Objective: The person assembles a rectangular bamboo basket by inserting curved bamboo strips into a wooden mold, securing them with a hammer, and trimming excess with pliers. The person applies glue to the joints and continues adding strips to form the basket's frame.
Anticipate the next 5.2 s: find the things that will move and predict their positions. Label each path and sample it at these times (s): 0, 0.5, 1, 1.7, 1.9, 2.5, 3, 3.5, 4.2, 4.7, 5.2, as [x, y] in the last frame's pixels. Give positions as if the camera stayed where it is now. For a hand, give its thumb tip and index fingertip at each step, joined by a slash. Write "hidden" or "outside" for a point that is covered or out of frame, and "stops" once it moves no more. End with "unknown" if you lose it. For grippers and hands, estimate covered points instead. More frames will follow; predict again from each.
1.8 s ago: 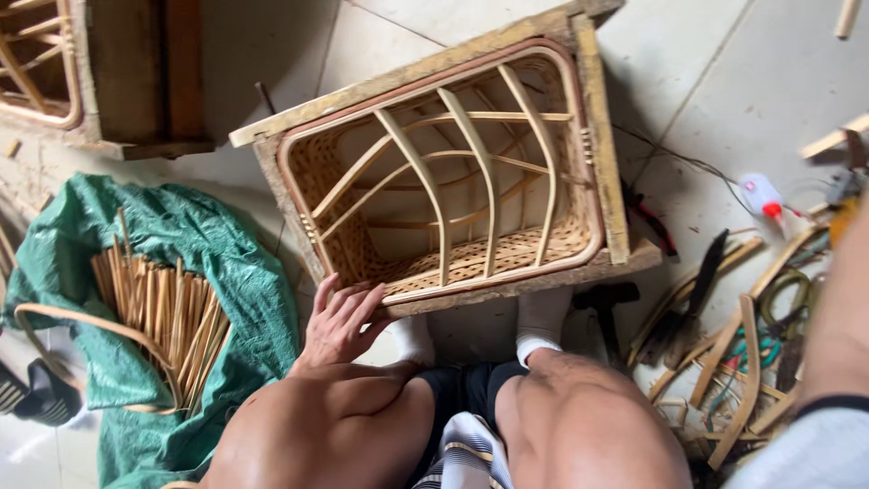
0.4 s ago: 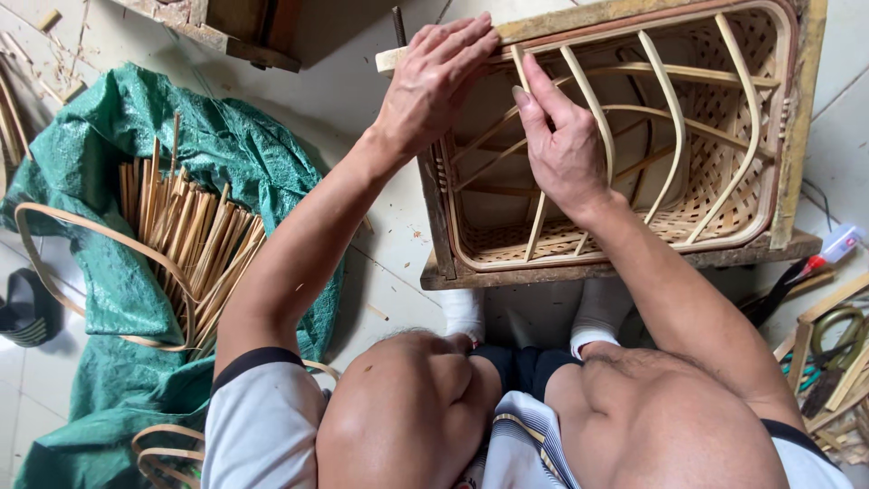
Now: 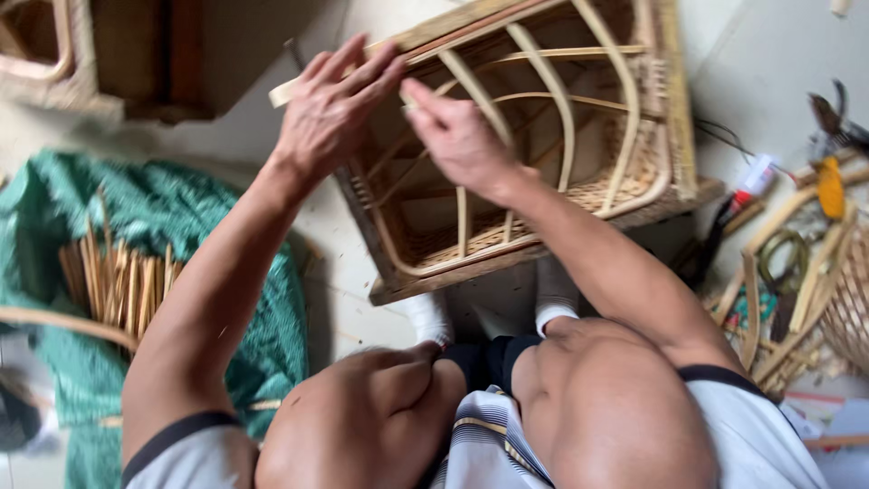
wooden mold with woven bamboo basket: [509, 136] [491, 141] [505, 149] [487, 157] [497, 150] [478, 124] [499, 126] [507, 114] stops
white glue bottle with red cap: [754, 179] [754, 179] [767, 149] [758, 127] stops
black-bladed knife with wooden handle: [706, 258] [706, 258] [706, 258] [706, 258] [706, 258] [690, 252] [726, 251] [570, 265] [569, 241] [633, 252] [599, 253]
curved bamboo strip: [455, 177] [474, 124] stops
left hand: [364, 100]/[408, 51] [366, 202]/[378, 172] [425, 353]/[451, 283] [426, 380]/[436, 359] [425, 359]/[435, 303] [430, 283]/[442, 262] [435, 275]/[451, 252] [461, 259]/[490, 229] stops
right hand: [419, 108]/[409, 78] [773, 98]/[775, 98] [705, 196]/[721, 177] [553, 382]/[558, 365] [555, 390]/[548, 363] [689, 260]/[714, 253] [702, 268]/[729, 247] [569, 282]/[569, 242] [573, 267]/[574, 226] [619, 262]/[613, 231] [595, 252]/[580, 262]

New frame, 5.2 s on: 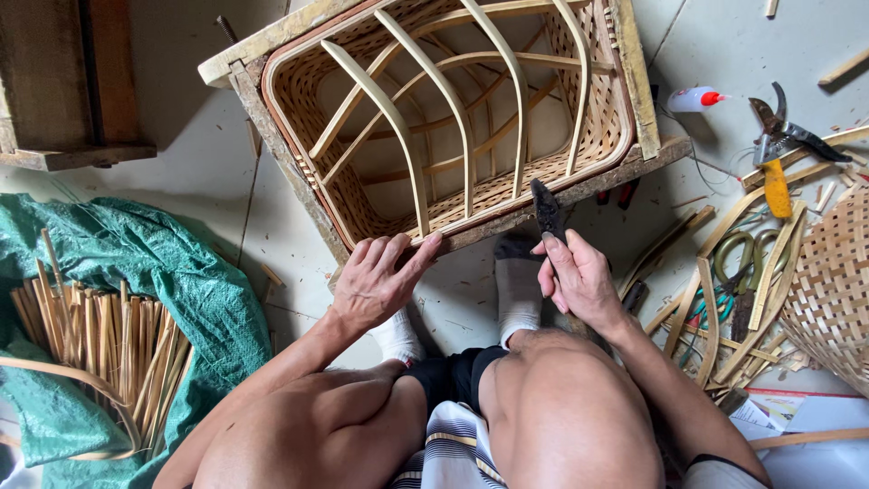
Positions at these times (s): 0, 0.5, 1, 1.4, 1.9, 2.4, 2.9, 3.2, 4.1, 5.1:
wooden mold with woven bamboo basket: [445, 115] [448, 117] [445, 112] [442, 111] [447, 108] [450, 105] [448, 111] [448, 107] [455, 111] [456, 94]
black-bladed knife with wooden handle: [555, 242] [549, 241] [543, 222] [539, 231] [557, 246] [559, 237] [603, 232] [574, 241] [564, 249] [691, 225]
left hand: [420, 265]/[437, 233] [413, 265]/[437, 233] [409, 263]/[434, 231] [421, 261]/[431, 231] [428, 263]/[422, 224] [428, 263]/[422, 223] [428, 260]/[421, 221] [431, 263]/[415, 221] [433, 266]/[411, 220] [424, 256]/[411, 214]
right hand: [552, 242]/[540, 253] [544, 233]/[526, 250] [537, 225]/[520, 244] [533, 227]/[518, 246] [551, 253]/[568, 220] [555, 246]/[569, 216] [589, 235]/[599, 209] [570, 238]/[552, 242] [555, 265]/[570, 222] [669, 229]/[682, 232]

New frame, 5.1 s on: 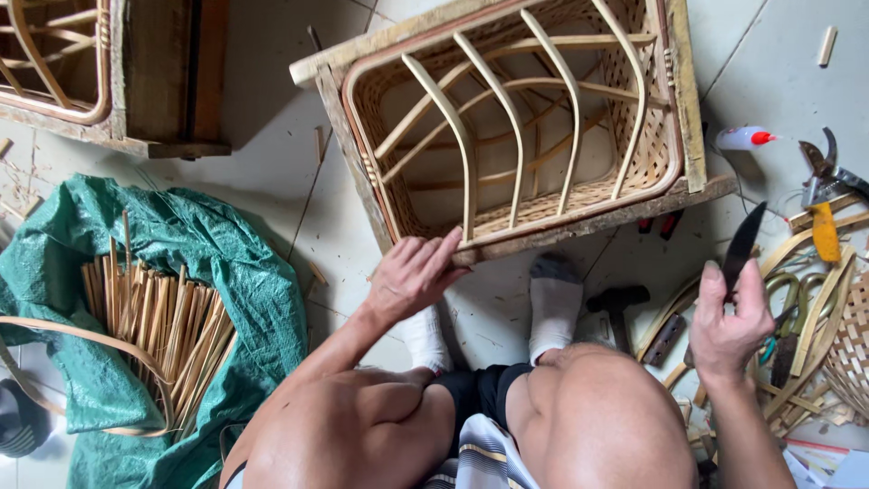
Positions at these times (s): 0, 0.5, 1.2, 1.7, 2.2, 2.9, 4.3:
wooden mold with woven bamboo basket: [511, 122] [482, 95] [469, 97] [462, 93] [447, 83] [440, 82] [428, 77]
black-bladed knife with wooden handle: [730, 269] [743, 294] [698, 293] stops
red and black pliers: [661, 221] [661, 221] [687, 176] [703, 198] [367, 149] [329, 153] [507, 115]
left hand: [461, 272]/[456, 230] [383, 224]/[364, 194] [410, 199]/[426, 199] [379, 179]/[385, 182] [397, 186]/[404, 208] [393, 183]/[412, 199] [369, 190]/[385, 206]
right hand: [707, 270]/[720, 275] [721, 292]/[755, 280] [654, 213]/[707, 176] [722, 238]/[704, 206] [505, 150]/[489, 141] [471, 140]/[479, 124] [593, 131]/[595, 111]

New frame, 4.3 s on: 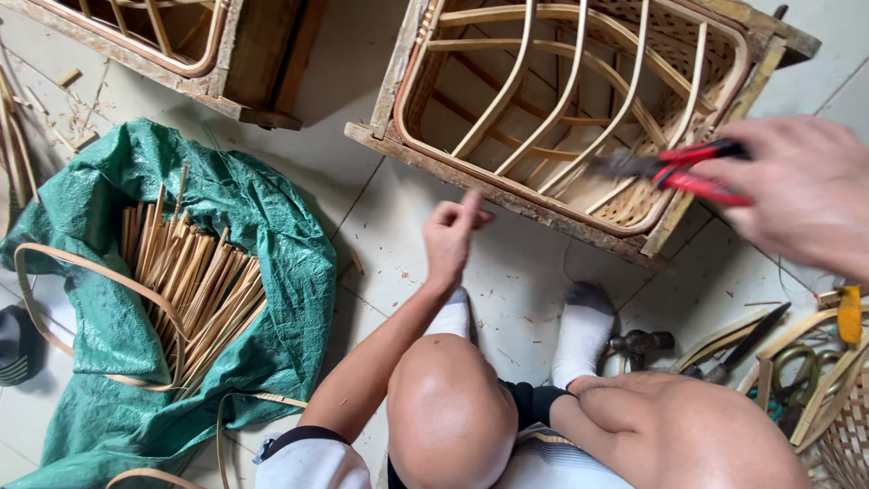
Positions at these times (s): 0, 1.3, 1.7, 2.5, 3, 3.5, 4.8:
wooden mold with woven bamboo basket: [570, 109] [587, 115] [588, 120] [588, 138] [595, 122] stops
white glue bottle with red cap: [796, 225] [796, 225] [796, 225] [796, 225] [796, 225] [796, 225] outside
red and black pliers: [663, 170] [739, 161] [661, 126] [711, 235] [693, 231] stops
left hand: [476, 198]/[479, 215] [451, 138]/[451, 112] [446, 184]/[444, 161] [520, 277]/[522, 236] [509, 272]/[542, 250] [512, 273]/[504, 230] [457, 229]/[458, 200]
right hand: [719, 202]/[724, 185] [722, 224]/[711, 190] [675, 182]/[673, 171] [702, 275]/[705, 250] [755, 298]/[796, 295] [772, 270]/[830, 268] [830, 177]/[852, 174]

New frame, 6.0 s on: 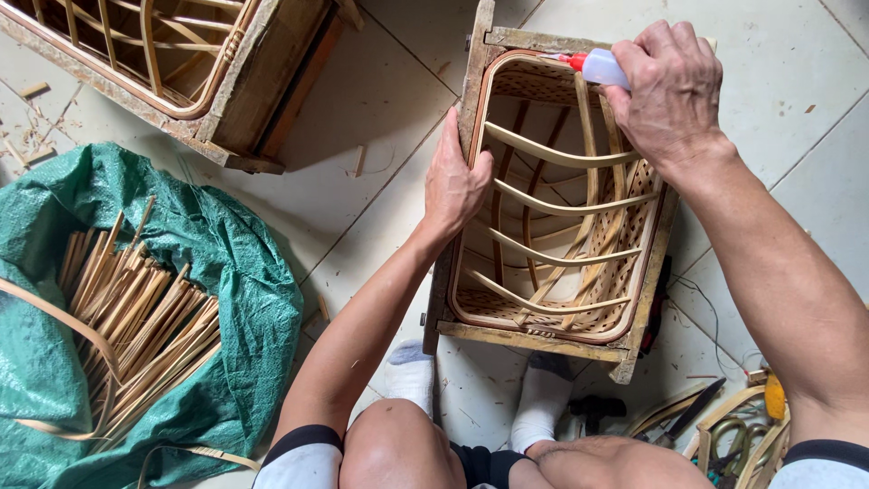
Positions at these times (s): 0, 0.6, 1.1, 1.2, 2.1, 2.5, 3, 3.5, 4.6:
wooden mold with woven bamboo basket: [559, 197] [561, 202] [556, 201] [553, 200] [546, 204] [540, 198] [539, 198] [541, 196] [534, 201]
white glue bottle with red cap: [602, 68] [635, 76] [650, 82] [648, 85] [687, 91] [687, 197] [676, 182] [666, 228] [642, 284]
right hand: [611, 88]/[623, 68] [652, 94]/[663, 80] [664, 102]/[676, 85] [667, 101]/[676, 88] [714, 104]/[724, 97] [699, 196]/[683, 200] [688, 178]/[668, 192] [680, 222]/[662, 232] [656, 285]/[640, 297]

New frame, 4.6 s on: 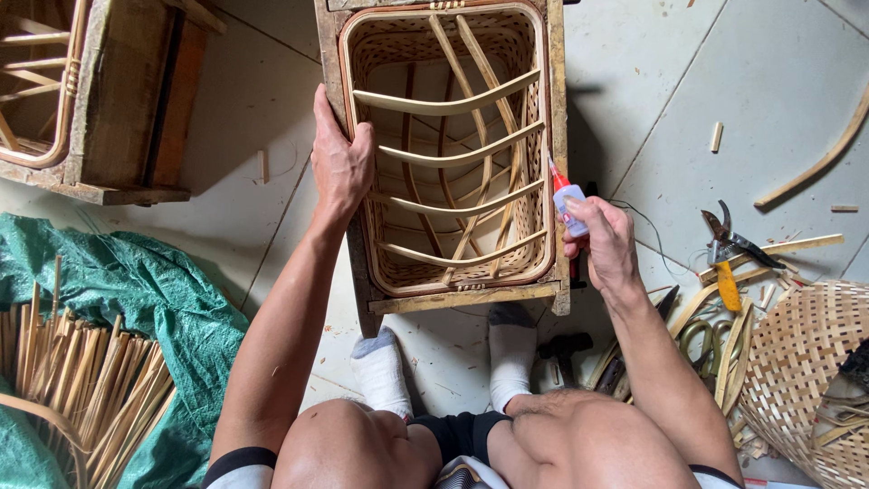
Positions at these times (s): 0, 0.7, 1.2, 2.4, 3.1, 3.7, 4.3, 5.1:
wooden mold with woven bamboo basket: [448, 152] [449, 155] [453, 158] [462, 174] [465, 178] [457, 178] [455, 177] [454, 171]
white glue bottle with red cap: [570, 206] [576, 258] [577, 286] [583, 293] [552, 300] [519, 304] [488, 305] [455, 306]
left hand: [362, 124]/[316, 77] [360, 121]/[314, 76] [361, 120]/[318, 73] [382, 306]/[361, 258] [378, 306]/[362, 262] stops
right hand: [577, 204]/[568, 220] [582, 255]/[569, 265] [584, 286]/[572, 295] [598, 316]/[591, 278] [561, 318]/[560, 281] [524, 321]/[522, 287] [495, 318]/[492, 291] [462, 319]/[458, 291]

